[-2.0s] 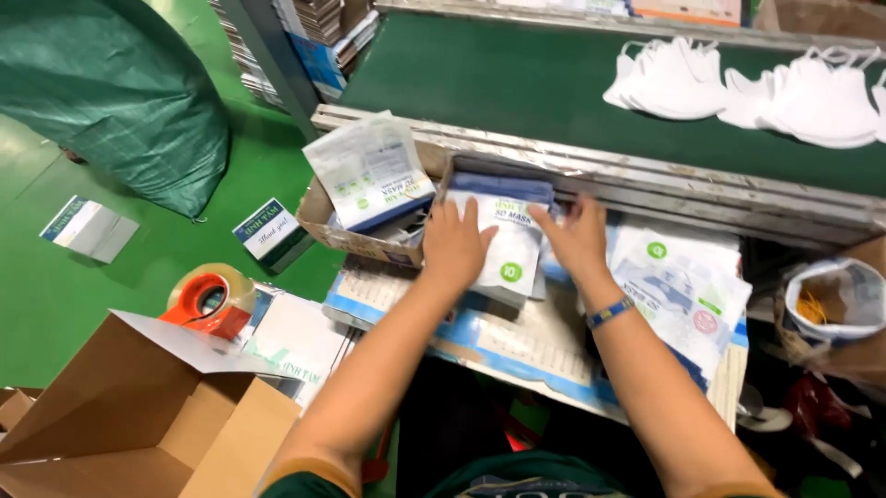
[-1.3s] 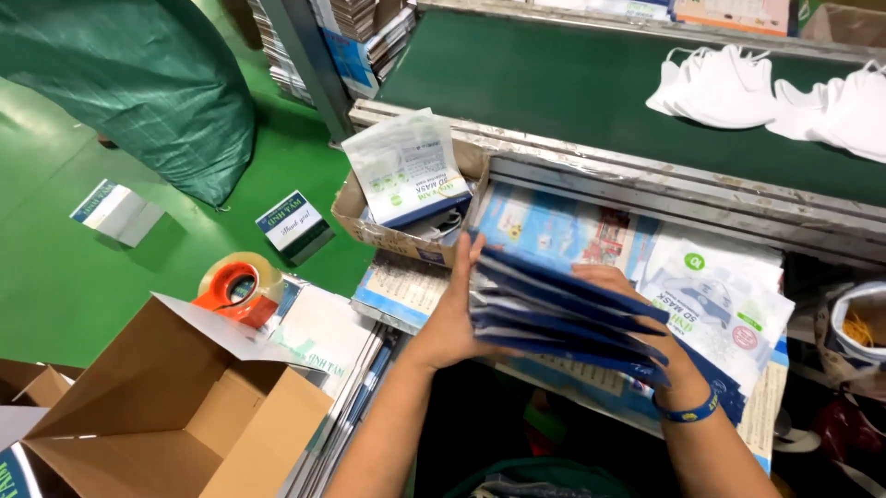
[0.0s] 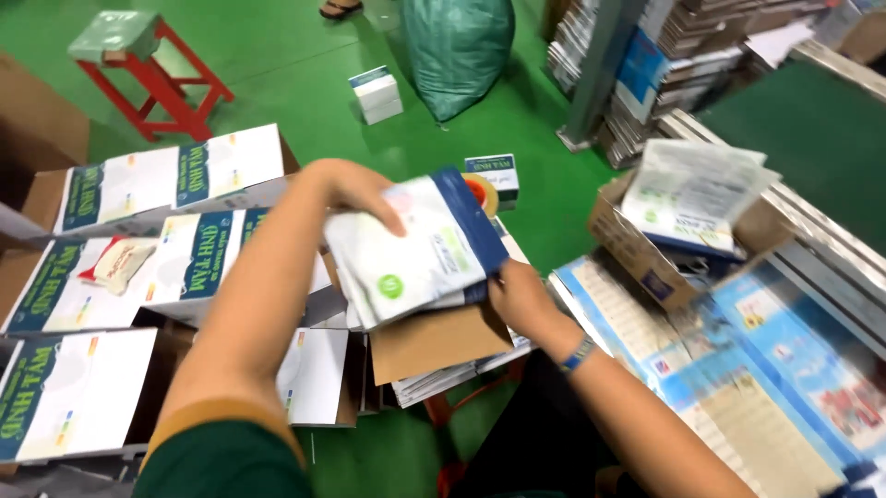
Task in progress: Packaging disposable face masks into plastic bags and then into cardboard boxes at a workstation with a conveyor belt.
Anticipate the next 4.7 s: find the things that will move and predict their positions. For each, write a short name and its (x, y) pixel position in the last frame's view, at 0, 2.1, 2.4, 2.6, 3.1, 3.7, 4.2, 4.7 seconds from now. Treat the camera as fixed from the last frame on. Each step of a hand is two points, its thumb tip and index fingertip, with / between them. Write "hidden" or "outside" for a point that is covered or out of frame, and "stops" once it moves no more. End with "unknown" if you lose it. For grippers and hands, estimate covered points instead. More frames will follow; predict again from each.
stack of filled mask bags: (413, 246) (417, 290) stops
stack of white masks: outside outside outside outside outside (771, 458) (736, 461) (683, 447)
left hand: (395, 236)/(411, 226) (826, 453)/(870, 430) (882, 346)/outside (847, 230)/(799, 207) outside (701, 437)/(739, 403) (681, 433)/(714, 402) (696, 422)/(694, 405)

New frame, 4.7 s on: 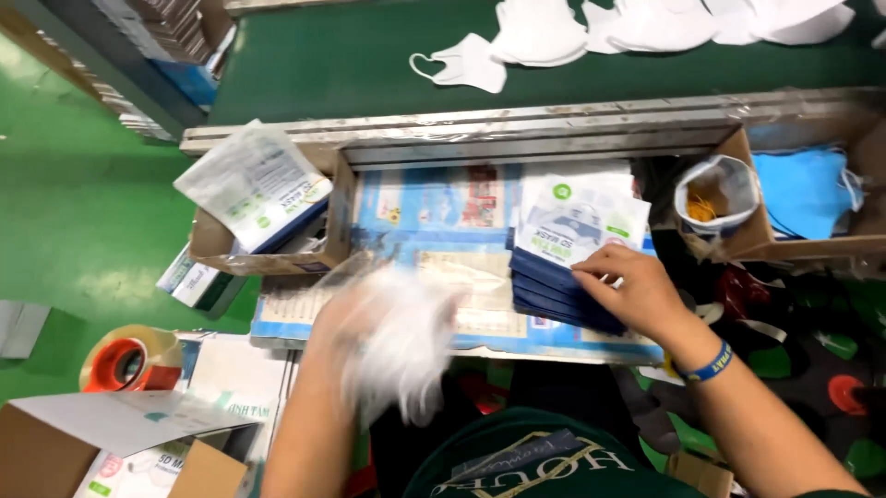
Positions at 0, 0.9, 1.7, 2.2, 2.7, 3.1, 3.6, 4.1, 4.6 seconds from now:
stack of white masks: (397, 346) (568, 372) (527, 293) (482, 270) hidden hidden hidden hidden hidden
white and blue mask bag: (579, 249) (580, 257) (593, 258) (537, 231) (563, 406) (525, 342) (474, 305) (407, 204) (407, 204)
left hand: (422, 299)/(417, 287) (565, 368)/(556, 341) (520, 273)/(528, 253) (499, 265)/(502, 258) (573, 419)/(588, 392) (492, 338)/(467, 289) (447, 261)/(436, 259) (381, 111)/(360, 107) (370, 39)/(370, 32)
right hand: (568, 290)/(563, 282) (578, 284)/(581, 275) (565, 258)/(553, 244) (510, 295)/(503, 249) (540, 415)/(509, 369) (528, 326)/(521, 318) (496, 249)/(498, 255) (424, 163)/(423, 142) (454, 99)/(464, 62)

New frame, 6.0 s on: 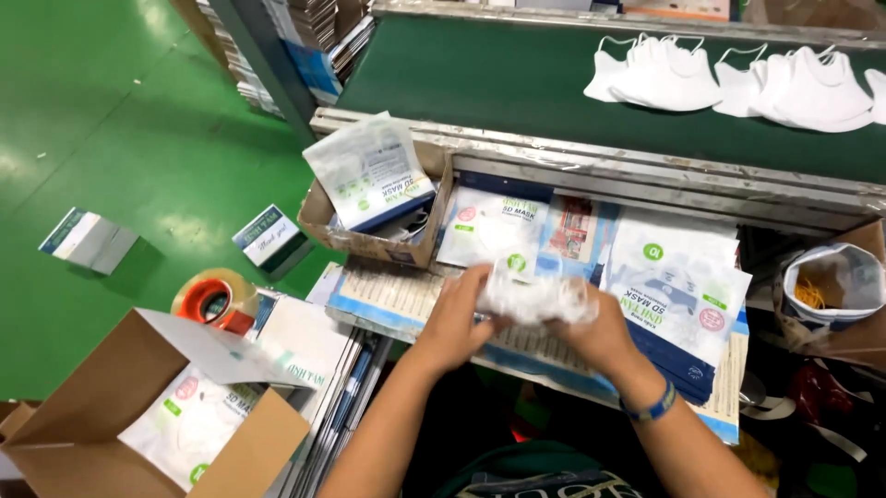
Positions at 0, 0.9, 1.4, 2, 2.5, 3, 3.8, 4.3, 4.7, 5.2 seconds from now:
stack of white masks: (537, 295) (520, 334) (429, 369) (636, 435) (657, 385) (607, 324) hidden hidden hidden hidden
white and blue mask bag: (674, 311) (674, 311) (674, 311) (654, 316) (686, 310) (703, 286) (620, 413) (623, 404) (595, 366) (503, 226)
left hand: (502, 314)/(493, 266) (500, 337)/(495, 308) (496, 312)/(492, 313) (615, 431)/(615, 408) (606, 353)/(621, 337) (609, 290)/(605, 287) (591, 417)/(615, 404) (586, 401)/(583, 357) (554, 342)/(540, 339) (483, 175)/(480, 166)
right hand: (536, 312)/(540, 288) (520, 351)/(520, 323) (638, 349)/(632, 337) (665, 333)/(677, 332) (668, 323)/(655, 312) (624, 315)/(634, 275) (572, 454)/(544, 400) (610, 392)/(610, 387) (616, 337)/(624, 348) (541, 203)/(563, 170)

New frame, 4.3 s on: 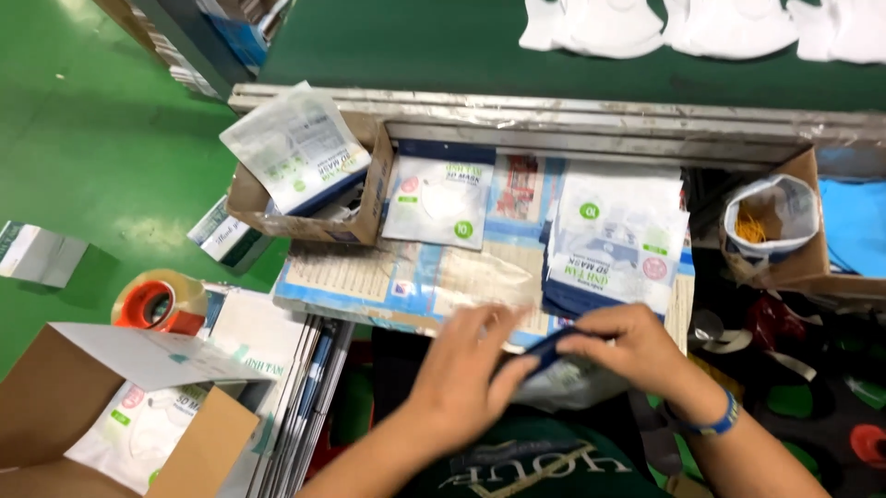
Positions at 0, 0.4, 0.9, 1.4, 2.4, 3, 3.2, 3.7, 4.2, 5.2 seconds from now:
stack of white masks: (602, 25) (602, 25) (602, 25) outside (437, 294) (448, 294) (463, 289) (411, 269) (597, 398) (517, 276)
white and blue mask bag: (570, 371) (539, 336) (444, 207) (440, 198) stops
white and blue mask bag: (612, 256) (612, 256) (612, 256) (612, 256) (612, 256) (612, 256) (612, 256) (612, 256) (614, 268) (585, 252)
left hand: (534, 372)/(529, 329) (502, 318)/(489, 317) (424, 157)/(420, 148) (545, 38)/(514, 50) (462, 291)/(447, 257) (465, 284)/(457, 260) (478, 308)/(461, 260) (399, 293)/(397, 279) (579, 396)/(579, 372) (539, 277)/(548, 264)
right hand: (566, 359)/(567, 354) (564, 304)/(574, 314) (482, 179)/(501, 142) (596, 85)/(625, 64) (483, 292)/(481, 265) (479, 314)/(478, 270) (493, 306)/(485, 293) (623, 310)/(622, 298) (610, 305)/(607, 280) (542, 308)/(538, 264)

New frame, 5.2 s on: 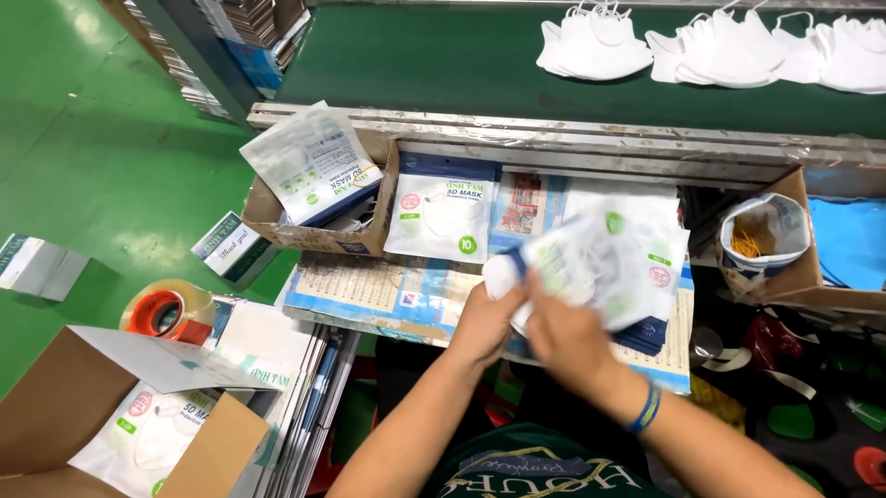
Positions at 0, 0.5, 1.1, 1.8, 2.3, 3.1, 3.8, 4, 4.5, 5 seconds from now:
stack of white masks: (727, 53) (727, 53) (727, 53) (727, 53) (727, 53) (478, 272) (477, 288) (458, 397) (566, 378) (574, 368)
white and blue mask bag: (574, 260) (585, 436) (537, 372) (437, 205) (432, 187) stops
left hand: (531, 285)/(540, 272) (569, 452)/(574, 446) (517, 348)/(501, 346) (466, 211)/(449, 175) (536, 59)/(503, 65) (461, 302)/(451, 249) (456, 320)/(453, 275) (427, 365)/(444, 353) (564, 379)/(564, 353) (560, 368)/(567, 353)
right hand: (533, 315)/(530, 272) (564, 430)/(543, 394) (558, 336)/(559, 338) (477, 210)/(502, 181) (587, 96)/(617, 72) (483, 301)/(478, 257) (483, 338)/(479, 304) (540, 362)/(525, 342) (598, 310)/(603, 297) (588, 266)/(580, 255)

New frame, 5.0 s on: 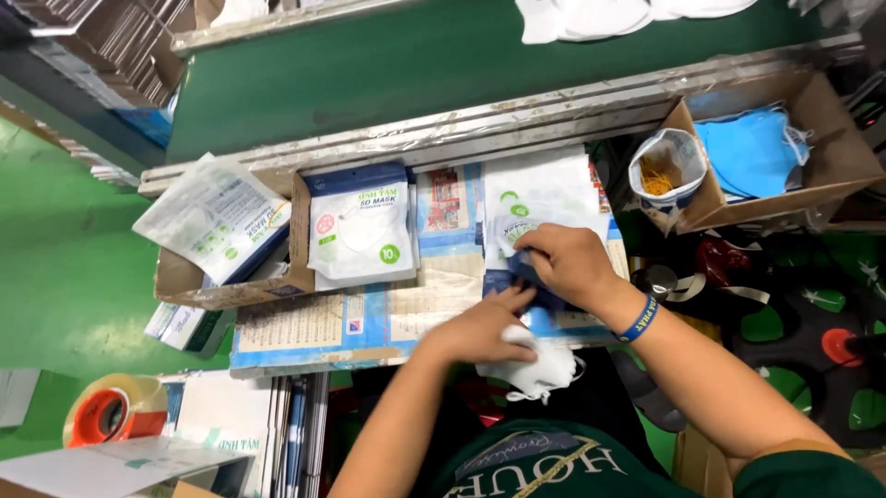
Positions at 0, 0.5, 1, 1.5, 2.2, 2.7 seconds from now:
stack of white masks: (537, 365) (474, 306) (445, 311) hidden hidden hidden
white and blue mask bag: (547, 242) (559, 250) (522, 268) (507, 351) (505, 387) (374, 233)
left hand: (530, 362)/(534, 344) (490, 272)/(491, 253) (468, 279)/(471, 271) (484, 345)/(509, 330) (481, 370)/(460, 334) (361, 192)/(343, 174)
right hand: (530, 256)/(519, 247) (512, 290)/(508, 254) (483, 312)/(478, 266) (479, 398)/(454, 368) (514, 353)/(506, 346) (411, 192)/(422, 192)

